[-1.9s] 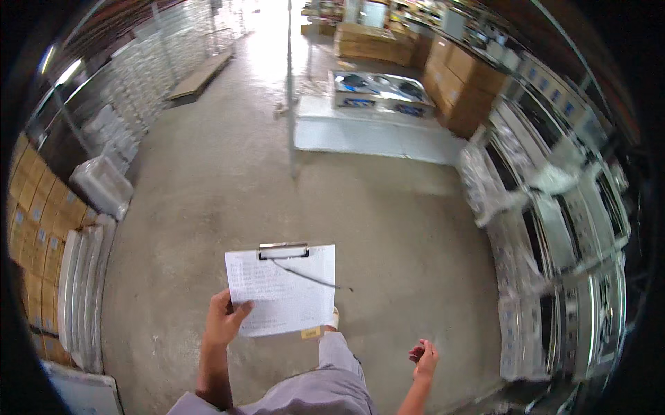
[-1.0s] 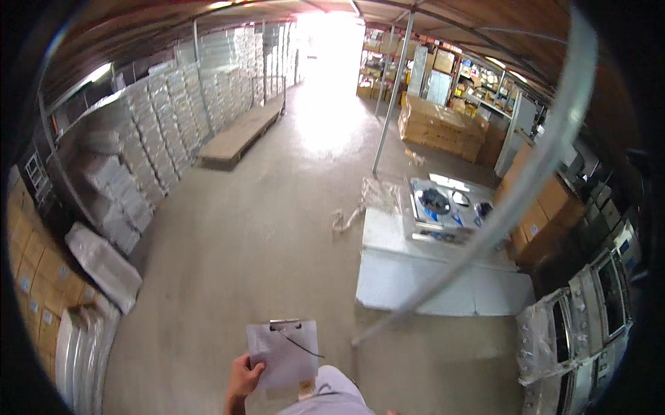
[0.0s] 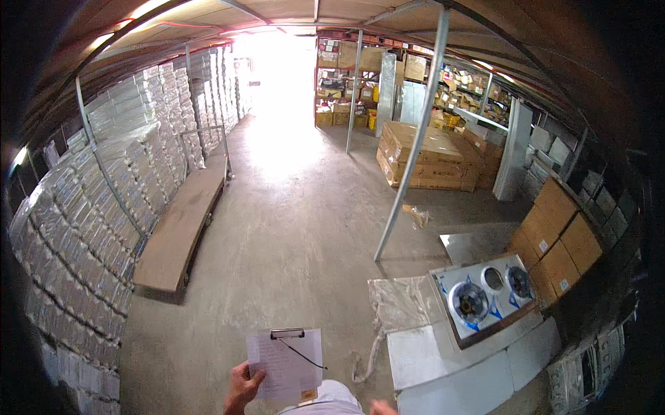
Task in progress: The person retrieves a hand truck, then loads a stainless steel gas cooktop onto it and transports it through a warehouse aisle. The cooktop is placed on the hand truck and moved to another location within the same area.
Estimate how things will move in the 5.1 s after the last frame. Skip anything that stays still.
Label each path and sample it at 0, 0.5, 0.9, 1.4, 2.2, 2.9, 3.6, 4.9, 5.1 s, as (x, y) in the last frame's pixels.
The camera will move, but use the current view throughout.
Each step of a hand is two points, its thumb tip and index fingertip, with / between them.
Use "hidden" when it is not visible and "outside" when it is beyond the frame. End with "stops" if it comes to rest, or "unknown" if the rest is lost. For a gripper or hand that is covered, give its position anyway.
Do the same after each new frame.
clipboard with white papers: (286, 363) (277, 219) (274, 168) (279, 122) (278, 96) (275, 87) (276, 79) (271, 75) (268, 75)
left hand: (267, 372)/(267, 367) (260, 221)/(260, 220) (263, 170)/(263, 170) (270, 122)/(270, 123) (273, 96)/(273, 97) (271, 86)/(271, 88) (272, 78)/(273, 79) (269, 74)/(269, 75) (266, 74)/(266, 75)
right hand: (372, 397)/(372, 404) (340, 292)/(339, 297) (318, 197)/(317, 200) (311, 192)/(310, 194) (302, 133)/(302, 135) (290, 96)/(289, 97) (289, 108)/(288, 109) (286, 87)/(285, 88) (286, 81)/(286, 82)

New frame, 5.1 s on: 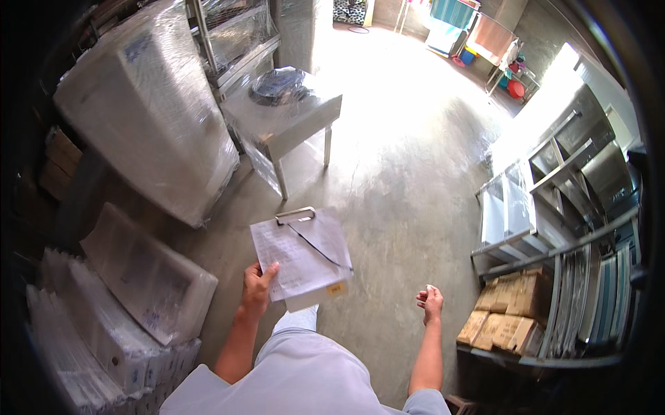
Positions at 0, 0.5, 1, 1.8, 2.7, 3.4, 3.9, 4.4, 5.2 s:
clipboard with white papers: (301, 255) (274, 92) (266, 105) hidden hidden hidden hidden hidden hidden
left hand: (275, 267)/(278, 261) (265, 103)/(263, 103) (256, 102)/(243, 106) (353, 51)/(349, 53) (319, 17)/(318, 20) (288, 22)/(288, 24) (262, 16)/(262, 18) (251, 19)/(251, 21) (219, 17)/(219, 18)
right hand: (427, 288)/(424, 289) (393, 269)/(390, 273) (427, 126)/(426, 129) (402, 83)/(402, 87) (359, 37)/(360, 40) (311, 6)/(311, 7) (295, 19)/(297, 21) (262, 5)/(263, 6) (239, 11)/(239, 12)

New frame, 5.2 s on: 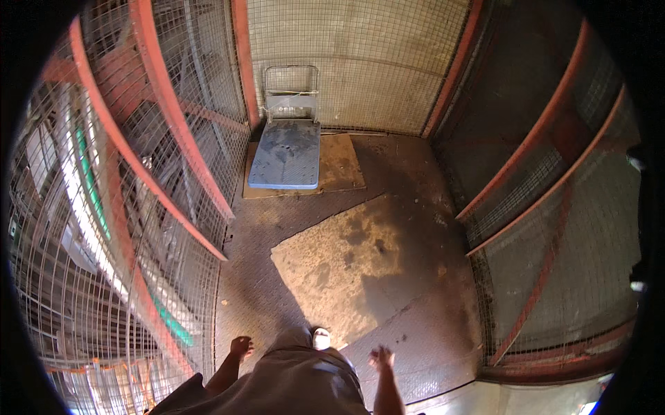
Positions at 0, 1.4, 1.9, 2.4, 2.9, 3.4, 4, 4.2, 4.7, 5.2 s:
blue platform hand truck: (286, 153) (286, 153) (279, 153) (278, 158) (273, 190) (271, 238) (278, 323) (288, 364) outside outside
left hand: (244, 338)/(246, 339) (309, 171)/(312, 174) (315, 129)/(313, 134) (355, 125)/(358, 129) (344, 135)/(345, 139) (278, 119)/(277, 128) (284, 221)/(279, 227) (298, 282)/(304, 303) (376, 276)/(383, 273) (407, 406)/(405, 404)
right hand: (375, 344)/(370, 347) (370, 104)/(369, 109) (301, 82)/(303, 81) (293, 88)/(285, 89) (276, 106)/(267, 108) (241, 131)/(225, 132) (220, 225)/(208, 236) (224, 281)/(214, 295) outside outside

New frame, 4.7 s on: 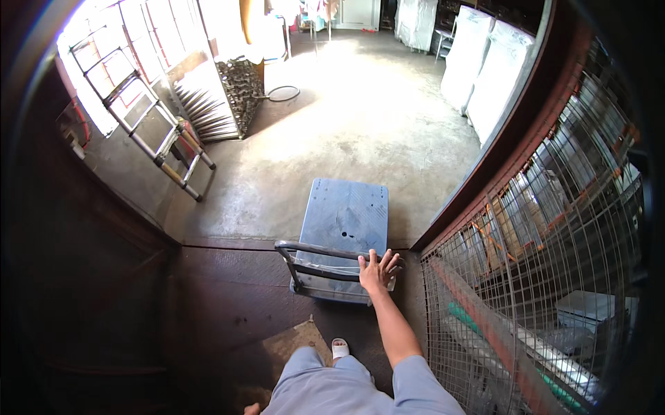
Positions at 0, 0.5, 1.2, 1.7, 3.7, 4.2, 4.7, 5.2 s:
blue platform hand truck: (344, 233) (351, 176) (380, 126) (392, 102) (420, 62) (433, 63) (448, 63) (465, 67)
left hand: (264, 389)/(257, 389) (253, 262)/(254, 264) (280, 146)/(282, 153) (374, 75)/(372, 72) (404, 45)/(403, 44) (417, 44)/(418, 43) (435, 45)/(436, 44) (453, 48)/(454, 48)
right hand: (360, 258)/(372, 251) (360, 170)/(368, 172) (391, 105)/(397, 109) (402, 86)/(407, 91) (418, 43)/(422, 47) (430, 41)/(433, 46) (445, 42)/(448, 46) (462, 49)/(465, 51)

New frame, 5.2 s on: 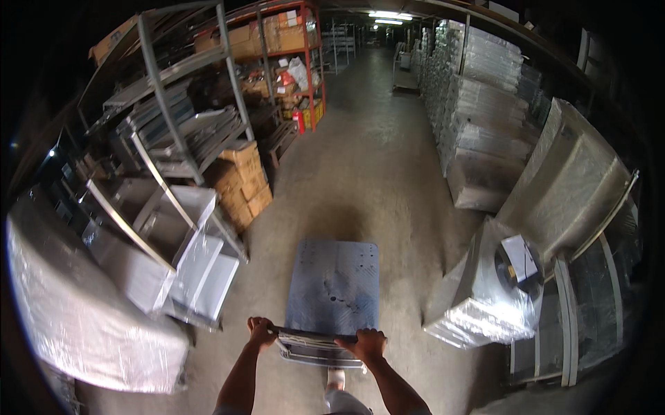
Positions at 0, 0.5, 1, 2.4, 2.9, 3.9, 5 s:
blue platform hand truck: (334, 297) (342, 200) (351, 146) (362, 89) (363, 80) (366, 69) (370, 62)
left hand: (278, 339)/(273, 328) (308, 228)/(305, 220) (321, 166)/(317, 161) (345, 100)/(343, 98) (351, 86)/(349, 85) (361, 70)/(357, 73) (367, 63)/(365, 65)
right hand: (339, 343)/(362, 341) (355, 220)/(372, 223) (355, 160)/(368, 160) (367, 92)/(372, 93) (368, 82)/(372, 84) (372, 71)/(375, 72) (377, 64)/(380, 65)

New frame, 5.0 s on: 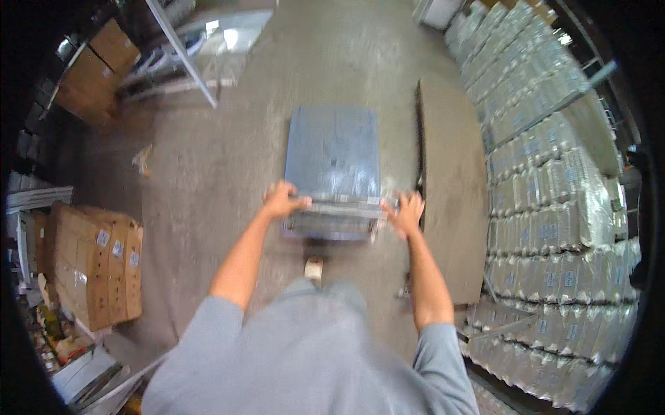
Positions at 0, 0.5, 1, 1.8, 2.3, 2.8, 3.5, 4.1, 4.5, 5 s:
blue platform hand truck: (332, 163) (351, 61) (346, 13) outside outside outside outside outside outside outside
left hand: (310, 205)/(293, 193) (323, 86)/(310, 85) (338, 25)/(326, 27) outside outside outside outside outside outside outside
right hand: (380, 206)/(395, 194) (380, 85)/(391, 84) (377, 26)/(386, 30) outside outside outside outside outside outside outside

